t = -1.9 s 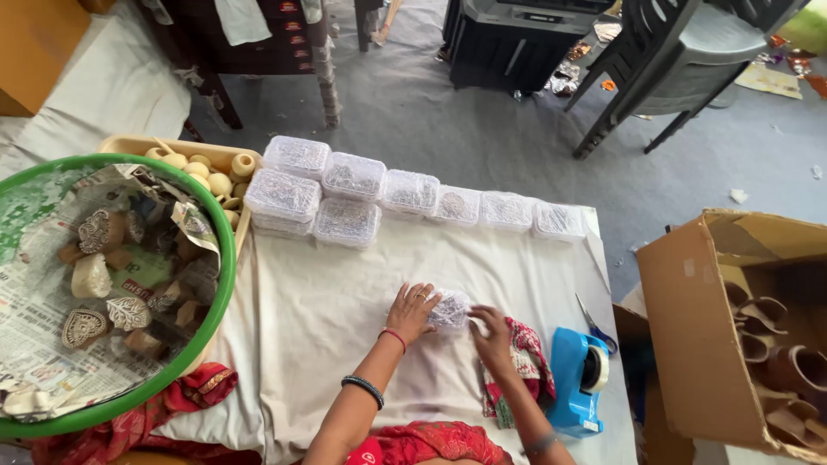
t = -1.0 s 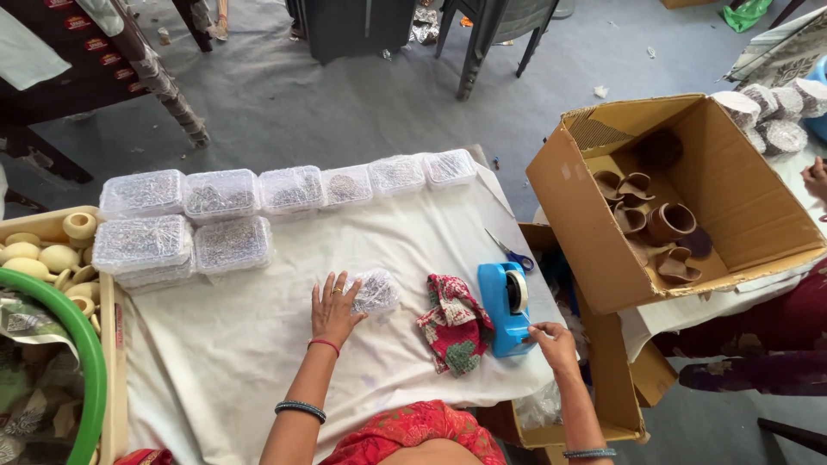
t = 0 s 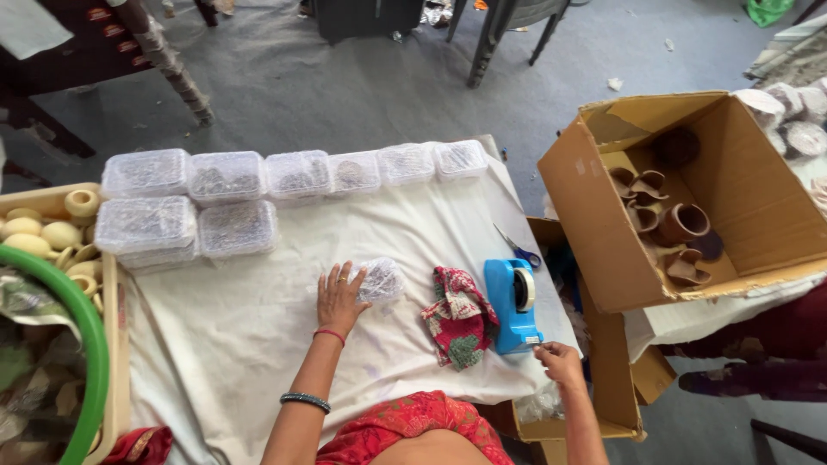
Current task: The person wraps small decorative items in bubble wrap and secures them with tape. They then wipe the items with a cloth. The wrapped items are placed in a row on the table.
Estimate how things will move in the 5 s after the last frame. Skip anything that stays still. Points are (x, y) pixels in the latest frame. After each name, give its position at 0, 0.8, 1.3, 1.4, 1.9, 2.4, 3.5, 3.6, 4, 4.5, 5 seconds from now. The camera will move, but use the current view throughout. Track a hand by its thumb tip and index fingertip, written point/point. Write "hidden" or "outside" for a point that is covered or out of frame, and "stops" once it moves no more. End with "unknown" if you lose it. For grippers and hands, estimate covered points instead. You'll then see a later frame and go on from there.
right hand: (534, 348)/(535, 351) (373, 250)/(378, 254) (382, 257)/(391, 259) (377, 253)/(383, 258) (387, 261)/(379, 257) (390, 269)/(378, 260) (399, 248)/(388, 250) (402, 235)/(396, 227) (384, 260)/(373, 257) (407, 256)/(405, 247) (398, 286)/(396, 268)

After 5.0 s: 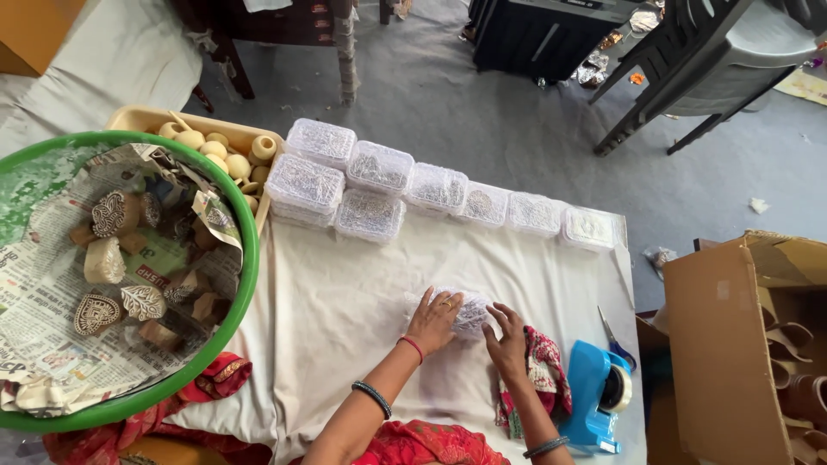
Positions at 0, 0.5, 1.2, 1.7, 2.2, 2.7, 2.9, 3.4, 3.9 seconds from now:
small bubble-wrapped clear plastic box: (464, 314) (447, 307) (469, 312) (480, 304) (471, 297) (468, 301) (474, 300) (473, 306) (469, 308)
left hand: (452, 333)/(460, 300) (395, 305)/(384, 293) (470, 309)/(449, 282) (478, 315)/(469, 266) (478, 310)/(461, 257) (460, 297)/(461, 289) (468, 306)/(471, 298) stops
right hand: (483, 324)/(487, 306) (457, 337)/(472, 282) (450, 336)/(494, 295) (498, 305)/(499, 279) (477, 311)/(475, 289) (473, 306)/(473, 287) (482, 309)/(479, 286) (488, 314)/(479, 299) (486, 328)/(474, 310)

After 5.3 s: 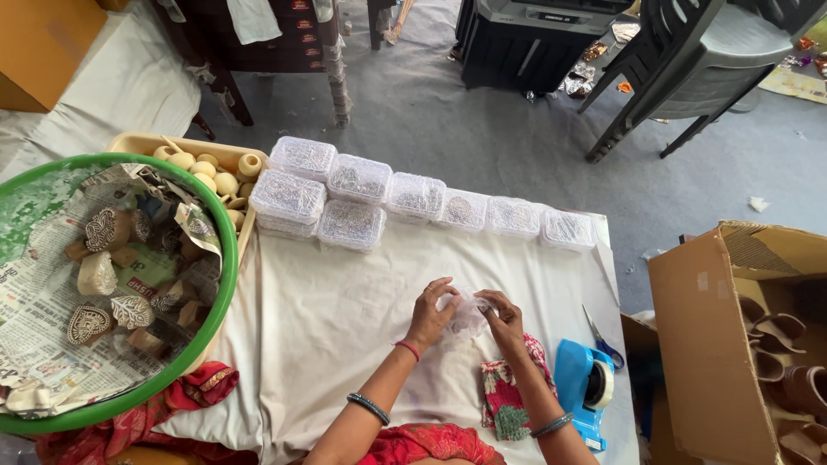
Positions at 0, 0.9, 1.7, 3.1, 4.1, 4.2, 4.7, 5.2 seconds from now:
left hand: (456, 297)/(454, 291) (459, 307)/(467, 276) (464, 309)/(462, 300) (464, 326)/(451, 279) (461, 318)/(456, 293) (460, 318)/(457, 294) (458, 305)/(451, 283) (466, 308)/(451, 281)
right hand: (480, 307)/(476, 296) (473, 314)/(469, 304) (473, 311)/(492, 275) (462, 291)/(464, 290) (470, 322)/(468, 293) (470, 319)/(473, 295) (479, 306)/(490, 280) (466, 306)/(478, 289)

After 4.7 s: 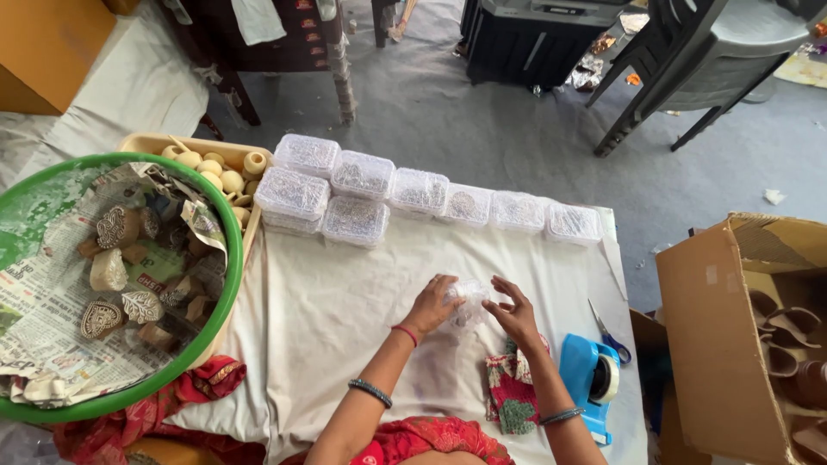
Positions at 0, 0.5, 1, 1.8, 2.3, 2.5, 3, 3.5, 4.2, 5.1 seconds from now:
small bubble-wrapped clear plastic box: (468, 298) (466, 300) (468, 308) (468, 312) (450, 298) (453, 303) (457, 301) (457, 299) (456, 305) (457, 298)
left hand: (462, 301)/(456, 279) (471, 304)/(456, 276) (466, 316)/(460, 290) (467, 319)/(460, 292) (445, 283)/(434, 268) (446, 285)/(436, 267) (450, 288)/(440, 267) (449, 287)/(439, 267) (446, 288)/(437, 269) (455, 295)/(447, 273)
right hand: (483, 302)/(495, 275) (470, 301)/(483, 285) (490, 301)/(483, 278) (533, 293)/(523, 296) (633, 427)/(629, 426) (616, 424)/(616, 421) (602, 415)/(604, 414) (608, 427)/(604, 429) (591, 447)/(593, 451) (463, 289)/(464, 291)

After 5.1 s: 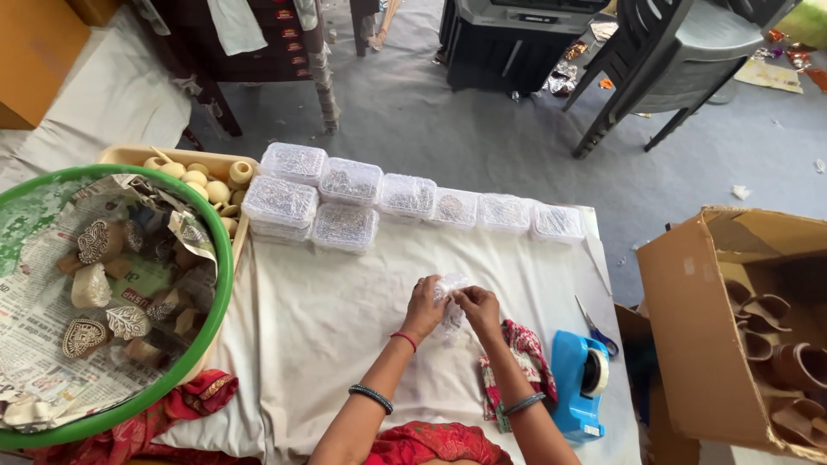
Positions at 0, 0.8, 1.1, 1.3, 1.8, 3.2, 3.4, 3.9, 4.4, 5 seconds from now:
left hand: (447, 298)/(439, 277) (441, 296)/(435, 276) (440, 294)/(430, 275) (438, 293)/(428, 275) (437, 294)/(428, 276) (433, 295)/(423, 279) (433, 303)/(423, 284) (431, 304)/(419, 285) (424, 316)/(415, 269) (431, 306)/(433, 295)
right hand: (455, 292)/(456, 294) (449, 300)/(468, 315) (484, 341)/(492, 333) (567, 389)/(567, 387) (600, 417)/(597, 415) (594, 460)/(600, 464) (580, 445)/(581, 455) (483, 288)/(482, 291) (449, 305)/(449, 309) (453, 304)/(453, 309)

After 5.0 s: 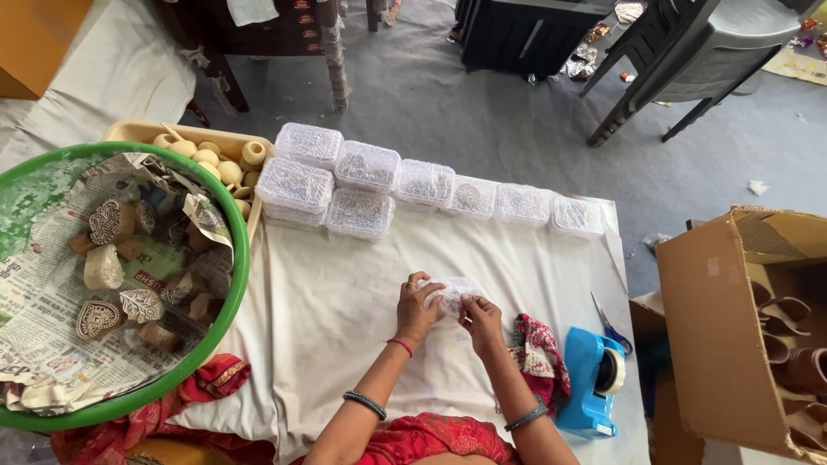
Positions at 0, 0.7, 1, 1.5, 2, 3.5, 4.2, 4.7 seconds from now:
small bubble-wrapped clear plastic box: (454, 298) (452, 300) (451, 303) (449, 306) (454, 300) (467, 299) stops
left hand: (441, 299)/(444, 287) (435, 307)/(439, 294) (436, 308)/(438, 295) (435, 304)/(434, 292) (444, 300)/(448, 289) (454, 293)/(444, 276) (458, 293)/(444, 265) (458, 293)/(446, 269)
right hand: (464, 297)/(463, 302) (445, 301)/(446, 310) (441, 307)/(443, 311) (447, 316)/(459, 319) (453, 309)/(478, 269) (568, 359)/(569, 355) (607, 412)/(608, 413) (595, 430)/(597, 434)

